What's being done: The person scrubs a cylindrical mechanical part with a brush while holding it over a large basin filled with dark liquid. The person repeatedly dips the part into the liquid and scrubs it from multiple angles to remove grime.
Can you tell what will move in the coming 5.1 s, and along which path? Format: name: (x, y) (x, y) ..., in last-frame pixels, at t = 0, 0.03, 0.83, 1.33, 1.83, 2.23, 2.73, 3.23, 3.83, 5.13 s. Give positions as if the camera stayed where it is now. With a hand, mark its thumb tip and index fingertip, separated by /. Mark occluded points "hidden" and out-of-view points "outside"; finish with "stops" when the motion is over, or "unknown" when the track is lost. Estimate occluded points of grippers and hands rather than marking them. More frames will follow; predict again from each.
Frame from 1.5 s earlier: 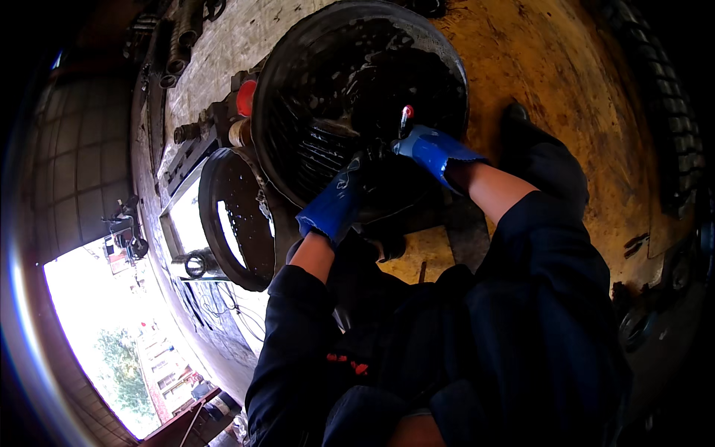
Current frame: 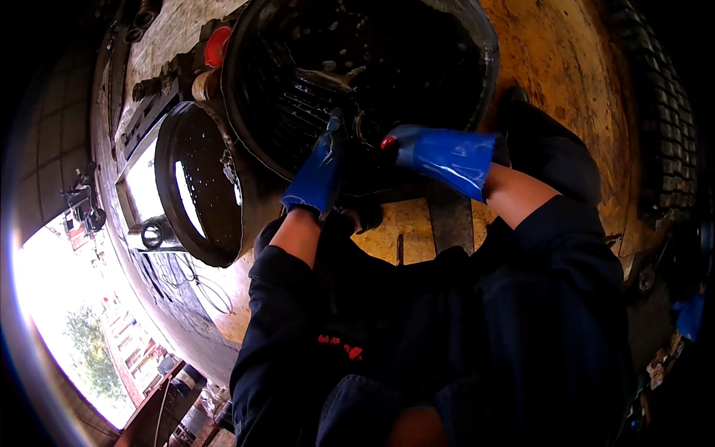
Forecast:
paintbrush with red-tipped handle: (387, 149) (387, 150) (402, 113) (407, 108) (399, 94) (423, 84) (367, 103) (381, 114) (425, 84) (394, 126)
metal cylindrical housing with flange plate: (360, 136) (361, 136) (366, 125) (368, 117) (361, 101) (350, 107) (347, 116) (347, 115) stops
left hand: (334, 128)/(342, 125) (333, 128)/(346, 124) (346, 130)/(345, 128) (360, 129)/(362, 116) (339, 125)/(347, 106) (323, 114)/(334, 97) (325, 125)/(330, 115) (328, 112)/(331, 108) (325, 118)/(327, 104) (329, 116)/(336, 101)
right hand: (386, 157)/(386, 154) (389, 154)/(390, 151) (386, 121)/(401, 124) (394, 117)/(409, 120) (382, 109)/(394, 111) (408, 83)/(422, 83) (362, 101)/(353, 88) (380, 112)/(367, 97) (407, 94)/(421, 93) (396, 123)/(378, 104)

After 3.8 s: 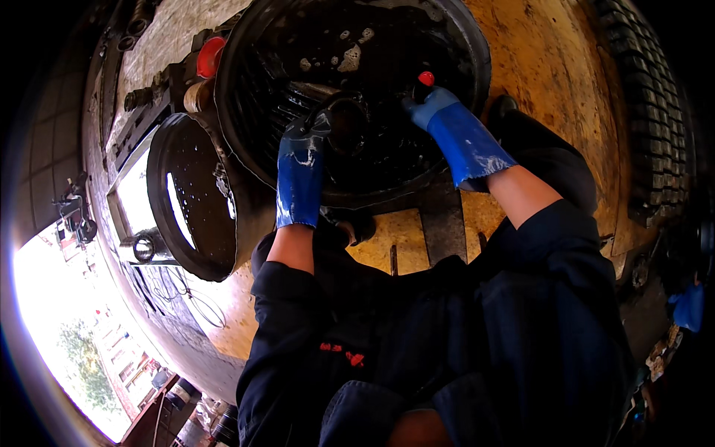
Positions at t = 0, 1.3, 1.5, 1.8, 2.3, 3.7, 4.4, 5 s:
paintbrush with red-tipped handle: (417, 96) (387, 139) (380, 162) (387, 116) (411, 97) (413, 105) (391, 122) (397, 114)
left hand: (320, 132)/(321, 117) (324, 130)/(330, 115) (327, 124)/(332, 119) (327, 119)/(330, 118) (318, 134)/(317, 122) (316, 136)/(319, 120) (323, 128)/(320, 114) (322, 127)/(320, 116)
right hand: (399, 106)/(412, 105) (389, 136)/(372, 118) (369, 145)/(352, 122) (383, 121)/(380, 105) (395, 105)/(405, 103) (394, 112)/(406, 108) (383, 129)/(390, 119) (378, 118)/(387, 114)

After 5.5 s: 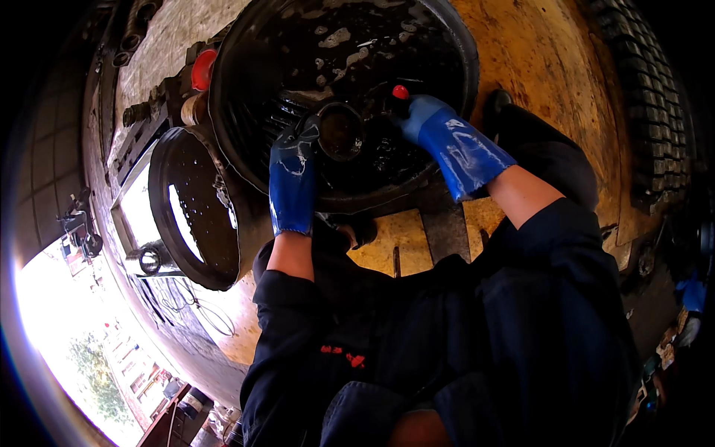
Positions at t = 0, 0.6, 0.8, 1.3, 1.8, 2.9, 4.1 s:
paintbrush with red-tipped handle: (397, 110) (387, 90) (383, 83) stops
metal cylindrical housing with flange plate: (338, 131) (366, 117) (354, 132) (373, 78) (360, 64) (408, 68) outside
left hand: (311, 136)/(310, 122) (332, 131)/(341, 121) (333, 127)/(336, 119) (337, 136)/(339, 131) (364, 156)/(351, 155) (373, 168)/(365, 158) (371, 172)/(362, 167)
right hand: (387, 117)/(405, 111) (355, 149)/(359, 137) (360, 144)/(369, 130) (405, 53)/(398, 58) (404, 34)/(394, 37) (420, 47)/(409, 50) outside

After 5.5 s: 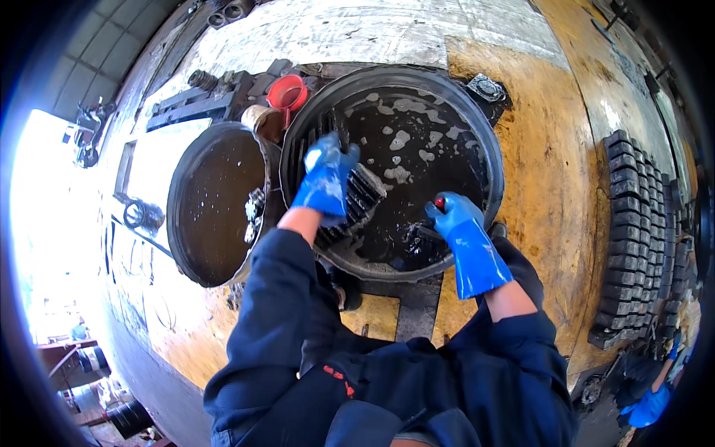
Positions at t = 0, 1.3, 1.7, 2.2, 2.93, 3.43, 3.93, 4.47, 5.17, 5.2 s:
paintbrush with red-tipped handle: (430, 220) (412, 221) (421, 214) (413, 157) (414, 189) (411, 220) (417, 199) (420, 225) (423, 192) (417, 193)
metal cylindrical housing with flange plate: hidden (346, 144) (351, 132) (366, 185) (386, 220) (385, 235) (392, 232) (389, 236) (389, 224) (387, 223)
left hand: (356, 148)/(340, 139) (367, 131)/(358, 123) (368, 130)/(359, 121) (365, 179)/(361, 173) (383, 236)/(379, 229) (375, 227)/(374, 221) (381, 221)/(368, 212) (384, 220)/(384, 219) (366, 219)/(375, 199) (364, 219)/(372, 200)
right hand: (427, 207)/(437, 207) (414, 217)/(419, 215) (423, 208)/(426, 210) (424, 156)/(420, 153) (415, 182)/(414, 187) (402, 222)/(407, 232) (412, 192)/(412, 206) (412, 228)/(422, 236) (422, 191)/(420, 197) (417, 190)/(414, 195)

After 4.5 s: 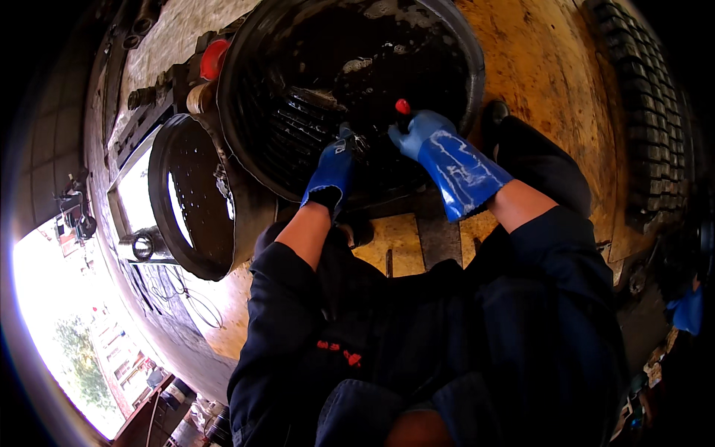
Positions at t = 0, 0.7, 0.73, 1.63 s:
paintbrush with red-tipped handle: (400, 126) (389, 88) (382, 91) (402, 81)
metal cylindrical housing with flange plate: (369, 151) (360, 137) (358, 138) (349, 130)
left hand: (354, 136)/(357, 133) (332, 143)/(334, 117) (330, 144)/(332, 119) (312, 151)/(311, 116)
right hand: (389, 133)/(407, 138) (384, 86)/(387, 95) (376, 88)/(379, 95) (388, 84)/(392, 90)

